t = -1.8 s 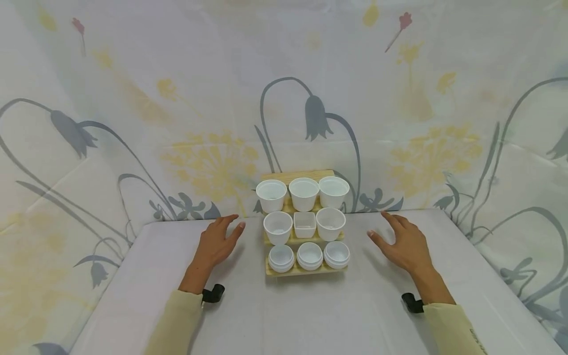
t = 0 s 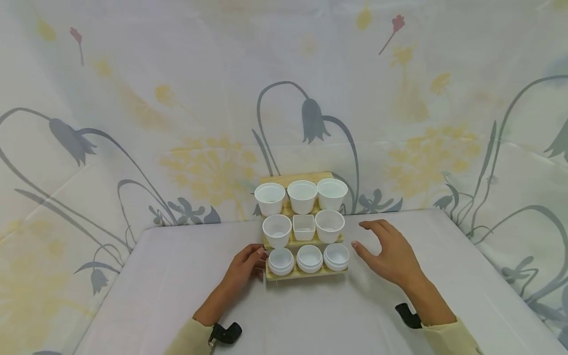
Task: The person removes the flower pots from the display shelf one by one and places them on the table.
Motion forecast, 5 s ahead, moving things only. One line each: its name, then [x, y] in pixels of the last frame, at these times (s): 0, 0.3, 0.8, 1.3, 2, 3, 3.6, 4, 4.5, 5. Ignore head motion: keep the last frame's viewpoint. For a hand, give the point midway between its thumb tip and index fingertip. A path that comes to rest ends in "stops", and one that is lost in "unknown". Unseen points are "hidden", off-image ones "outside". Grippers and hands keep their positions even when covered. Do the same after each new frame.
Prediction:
small round white pot: [336, 256] [336, 256] [336, 256] [337, 257] [339, 256] [339, 254] [329, 257] [319, 264] [307, 272] [296, 281]
left hand: [268, 248] [271, 253] [273, 258] stops
right hand: [358, 234] [353, 239] [344, 249] [340, 257] [340, 258] [341, 256] [331, 261] [321, 266] [308, 274] [299, 283]

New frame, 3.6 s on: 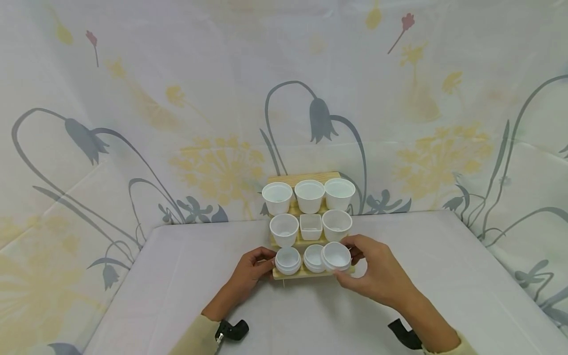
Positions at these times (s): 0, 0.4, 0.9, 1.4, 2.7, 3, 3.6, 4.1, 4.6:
small round white pot: [336, 257] [326, 264] [314, 271] [303, 280] [294, 296] stops
right hand: [338, 261] [328, 266] [315, 273] [305, 282] [295, 296] stops

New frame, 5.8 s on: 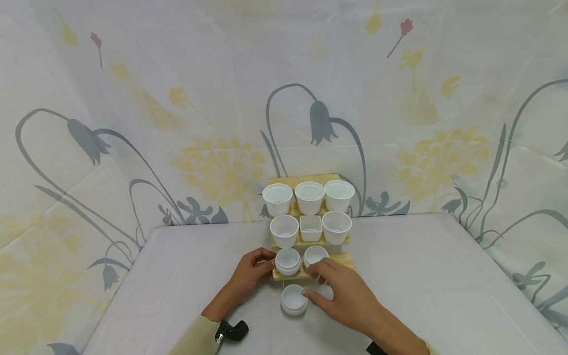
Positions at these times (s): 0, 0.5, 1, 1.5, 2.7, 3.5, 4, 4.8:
small round white pot: [316, 258] [316, 258] [316, 258] [316, 260] [318, 262] [322, 271] [323, 277] [323, 285]
right hand: [308, 284] [316, 270] [318, 263] [317, 262] [318, 262] [321, 271] [321, 276] [321, 284]

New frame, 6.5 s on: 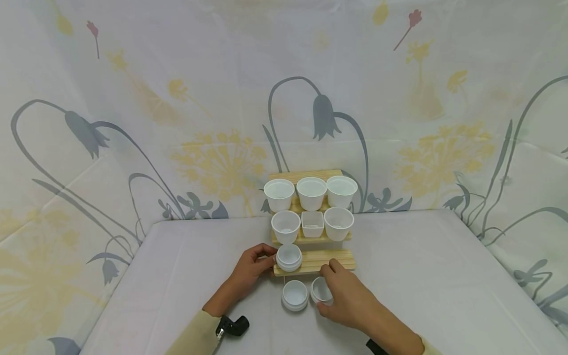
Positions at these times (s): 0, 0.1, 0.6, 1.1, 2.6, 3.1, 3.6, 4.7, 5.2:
right hand: [322, 290] [322, 290] [322, 291] [321, 292] [314, 270] [313, 266] [304, 262] [292, 258] [291, 258]

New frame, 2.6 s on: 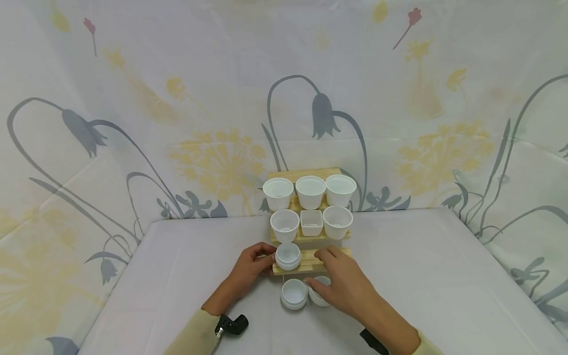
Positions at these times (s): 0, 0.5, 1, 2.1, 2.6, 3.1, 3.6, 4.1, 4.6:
small round white pot: [288, 256] [288, 256] [288, 256] [288, 256] [288, 256] [290, 256] [293, 257] [298, 258] [304, 257]
right hand: [313, 268] [312, 264] [303, 260] [291, 257] [290, 257] [292, 257] [295, 258] [300, 257] [306, 257]

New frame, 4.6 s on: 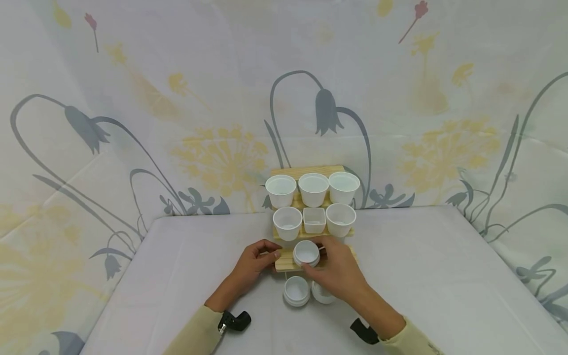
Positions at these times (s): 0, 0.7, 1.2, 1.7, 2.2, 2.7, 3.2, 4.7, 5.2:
small round white pot: [306, 254] [318, 258] [327, 261] [337, 264] [346, 270] [352, 276] [354, 280] [353, 283] [353, 284]
right hand: [308, 254] [320, 257] [328, 261] [337, 262] [347, 268] [353, 275] [355, 280] [351, 283] [351, 284]

